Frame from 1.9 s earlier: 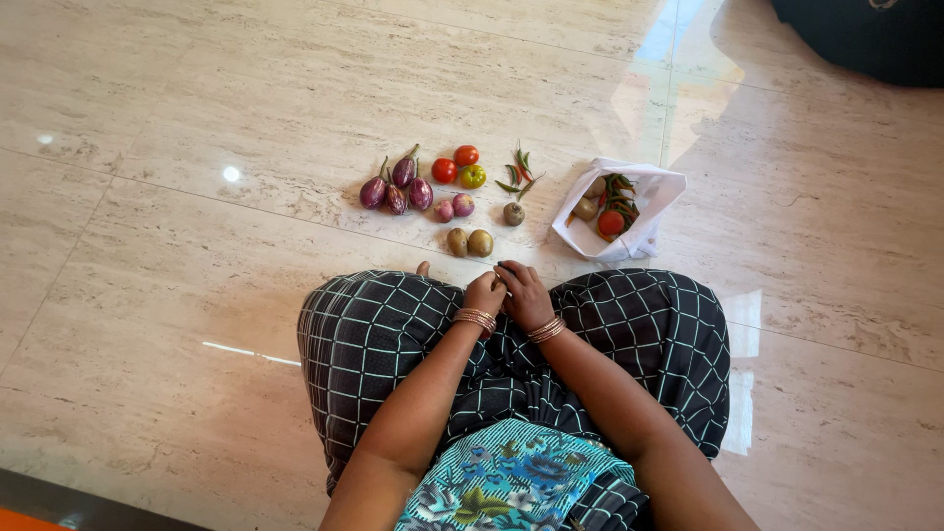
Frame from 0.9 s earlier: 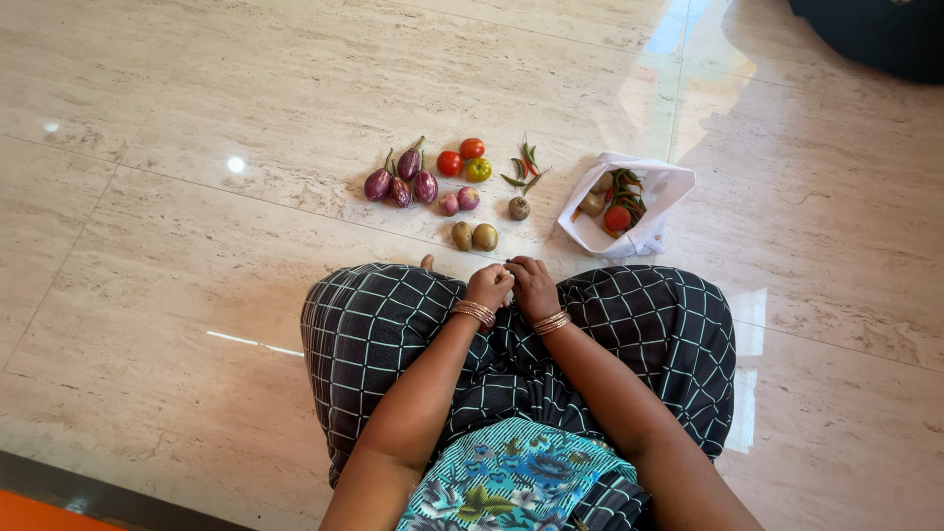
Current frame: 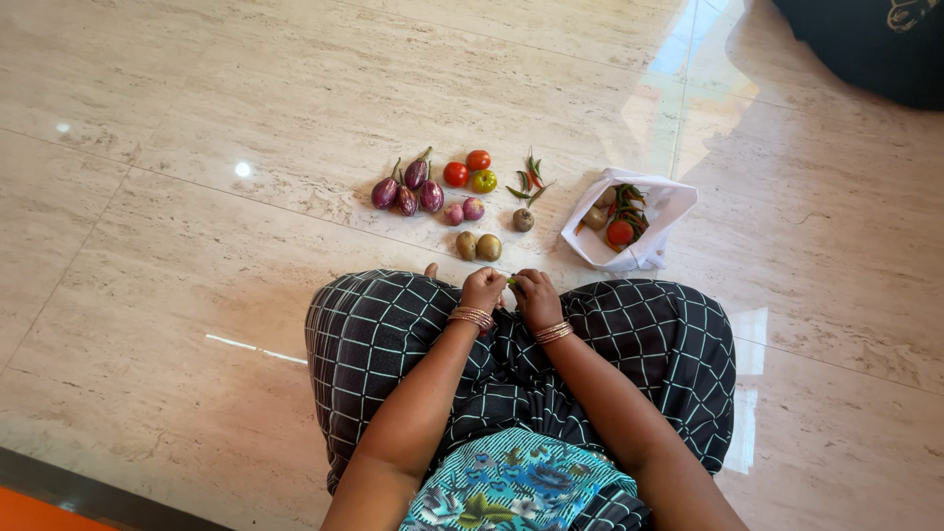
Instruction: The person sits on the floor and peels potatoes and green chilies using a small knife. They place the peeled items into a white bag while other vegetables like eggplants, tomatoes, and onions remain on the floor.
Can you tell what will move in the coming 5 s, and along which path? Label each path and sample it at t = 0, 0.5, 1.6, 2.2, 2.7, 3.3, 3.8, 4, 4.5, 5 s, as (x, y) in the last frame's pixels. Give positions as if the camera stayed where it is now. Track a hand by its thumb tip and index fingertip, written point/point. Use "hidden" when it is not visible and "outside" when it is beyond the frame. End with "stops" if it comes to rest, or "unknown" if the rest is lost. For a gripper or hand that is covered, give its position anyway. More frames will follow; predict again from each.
green chili: (510, 280) (507, 276) hidden (490, 247) (509, 267) (512, 282) (499, 274) (507, 294) (473, 265) (432, 230)
small dark blue cloth: (516, 285) (512, 285) (515, 278) (506, 280) (515, 273) (530, 281) (548, 274) (546, 278) (544, 276) (531, 272)
left hand: (506, 276)/(504, 285) (503, 272)/(500, 281) (511, 264)/(499, 265) (495, 254)/(489, 252) (507, 274)/(503, 270) (515, 284)/(511, 281) (499, 282)/(493, 278) (503, 300)/(497, 295) (512, 336)/(517, 331) (440, 237)/(447, 244)
right hand: (513, 288)/(513, 280) (508, 288)/(510, 281) (504, 277)/(508, 269) (496, 279)/(500, 278) (512, 272)/(505, 264) (524, 273)/(525, 273) (542, 266)/(543, 264) (538, 275)/(540, 265) (537, 275)/(539, 268) (495, 334)/(481, 325)

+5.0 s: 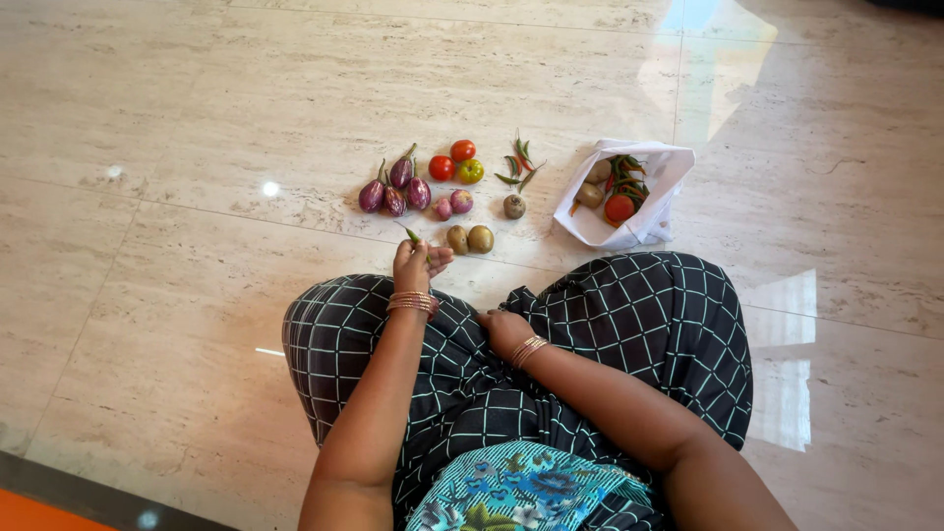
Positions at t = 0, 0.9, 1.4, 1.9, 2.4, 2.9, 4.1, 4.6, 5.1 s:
green chili: (411, 235) (479, 245) (484, 250) (482, 263) (480, 265) (478, 266) (473, 255) (484, 253) (495, 252)
small dark blue cloth: (519, 263) (477, 260) (502, 240) (486, 253) (479, 266) (482, 266) (507, 249) (483, 273) (494, 263)
left hand: (420, 240)/(428, 246) (470, 261)/(473, 250) (475, 262)/(476, 258) (485, 268)/(483, 274) (482, 272)/(477, 272) (475, 265)/(474, 267) (463, 250)/(454, 253) (476, 266)/(470, 265) (484, 276)/(478, 268)
right hand: (491, 328)/(478, 321) (479, 277)/(471, 262) (497, 253)/(495, 234) (489, 268)/(482, 254) (481, 280)/(476, 264) (483, 275)/(477, 260) (495, 248)/(497, 243) (474, 275)/(473, 260) (484, 258)/(482, 255)

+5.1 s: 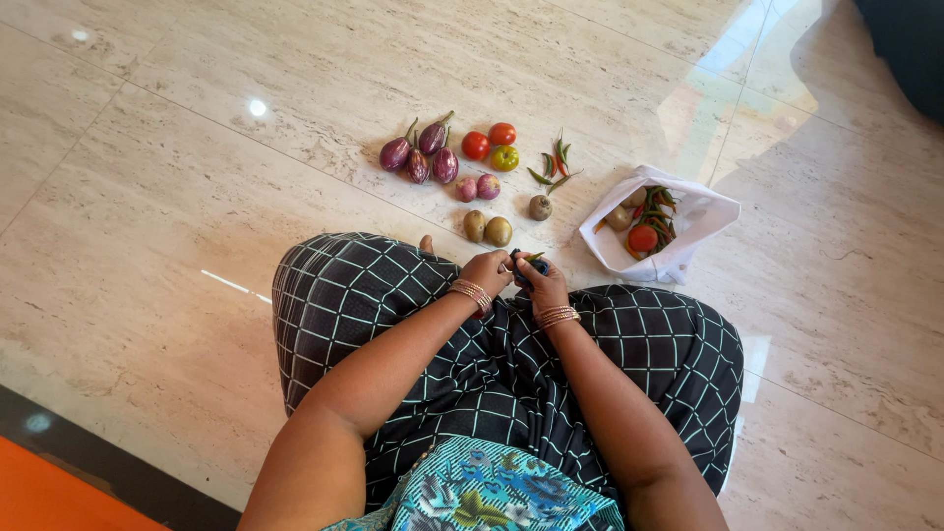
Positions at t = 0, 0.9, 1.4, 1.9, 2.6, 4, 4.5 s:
green chili: (533, 258) (525, 262) (533, 263) (527, 247) (533, 242) (539, 270) (548, 236)
small dark blue cloth: (529, 268) (549, 262) (532, 273) (580, 248) (523, 259) (542, 286) (545, 253)
left hand: (513, 278)/(508, 268) (511, 271)/(507, 270) (515, 271)/(511, 269) (513, 259)/(510, 254) (504, 260)/(512, 252) (521, 283)/(516, 282) (526, 278)/(519, 267)
right hand: (521, 261)/(519, 257) (548, 247)/(549, 251) (522, 270)/(518, 262) (579, 238)/(577, 237) (519, 251)/(517, 249) (532, 275)/(530, 275) (535, 244)/(535, 249)

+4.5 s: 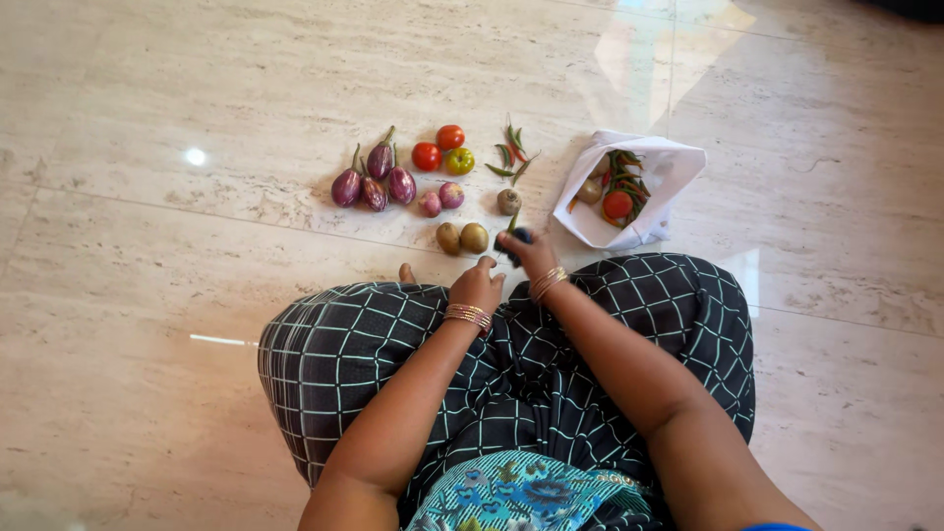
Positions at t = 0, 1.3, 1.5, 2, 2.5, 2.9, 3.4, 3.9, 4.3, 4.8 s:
green chili: (513, 223) (510, 131) stops
small dark blue cloth: (515, 243) (625, 185) (611, 165) (603, 171) (663, 159) (621, 186) (567, 219) (542, 244) (507, 267) (499, 270)
orange chili: (574, 204) (574, 204) (574, 204) (574, 204) (574, 204) (566, 209) (556, 216) (517, 259) (507, 243) (508, 251)
left hand: (503, 275)/(493, 265) (506, 282)/(495, 261) (509, 284)/(498, 261) (515, 283)/(507, 269) (518, 277)/(512, 265) (519, 279)/(512, 267) (510, 270)/(501, 254) (508, 265)/(503, 267) (501, 261)/(500, 261) (492, 264)/(495, 269)
right hand: (502, 238)/(503, 241) (627, 195)/(621, 183) (593, 190)/(601, 172) (593, 176)/(608, 169) (655, 168)/(645, 162) (571, 188)/(589, 189) (562, 225)/(565, 228) (533, 254)/(534, 254) (515, 276)/(507, 264) (508, 283)/(495, 270)

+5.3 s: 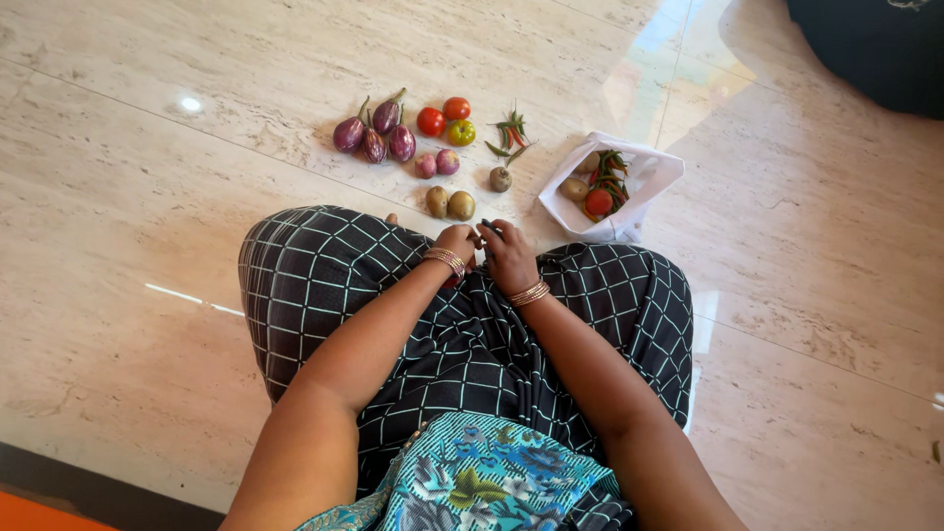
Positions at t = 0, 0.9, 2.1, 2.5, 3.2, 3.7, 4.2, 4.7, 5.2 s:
small dark blue cloth: (488, 229) (516, 228) (517, 235) (526, 234) (497, 246) (535, 235) (497, 249) (518, 227) (497, 241)
orange chili: hidden hidden hidden hidden hidden (487, 217) (498, 229) stops
left hand: (476, 239)/(478, 248) (500, 295)/(491, 296) (544, 333)/(525, 339) (505, 251)/(499, 256) (493, 244)/(490, 246) (482, 234)/(482, 230) (487, 245)/(487, 238) (491, 243)/(486, 242) (483, 246)/(482, 242)
right hand: (491, 251)/(481, 226) (504, 226)/(507, 219) (504, 229)/(503, 225) (514, 233)/(517, 223) (497, 246)/(488, 230) (522, 221)/(523, 215) (491, 240)/(486, 237) (518, 215)/(514, 215) (491, 234)/(487, 236)

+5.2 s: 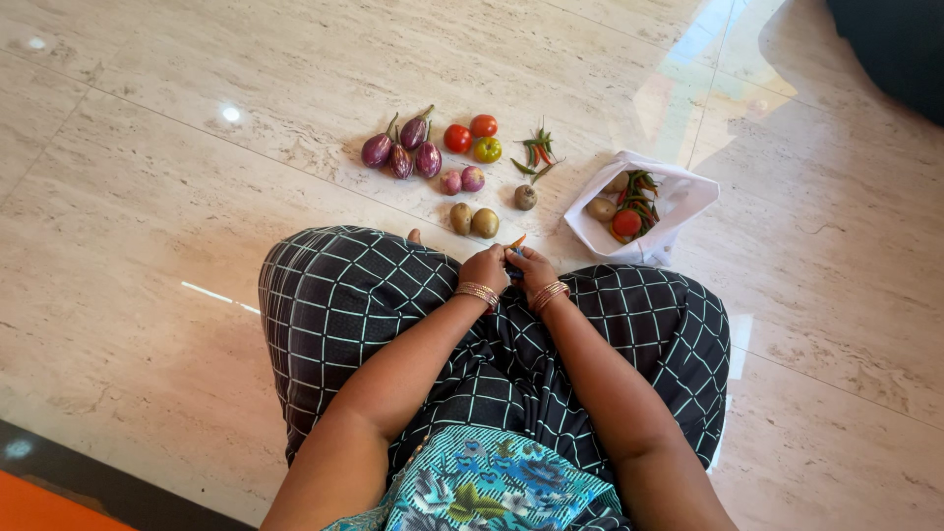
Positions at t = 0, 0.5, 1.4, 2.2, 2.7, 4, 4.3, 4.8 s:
small dark blue cloth: (516, 258) (513, 259) (540, 249) (527, 254) (516, 260) (528, 248) stops
orange chili: (518, 242) (517, 244) (518, 247) (516, 253) (522, 243) (539, 232) stops
left hand: (501, 264)/(501, 259) (500, 258)/(499, 257) (505, 261)/(502, 261) (507, 265)/(506, 264) (503, 261)/(503, 259) (509, 265)/(503, 260) (534, 296)/(526, 280) (543, 342)/(527, 334)
right hand: (510, 251)/(506, 254) (508, 249)/(502, 253) (541, 232)/(538, 233) (531, 237)/(530, 240) (512, 247)/(510, 251) (525, 236)/(523, 235) stops

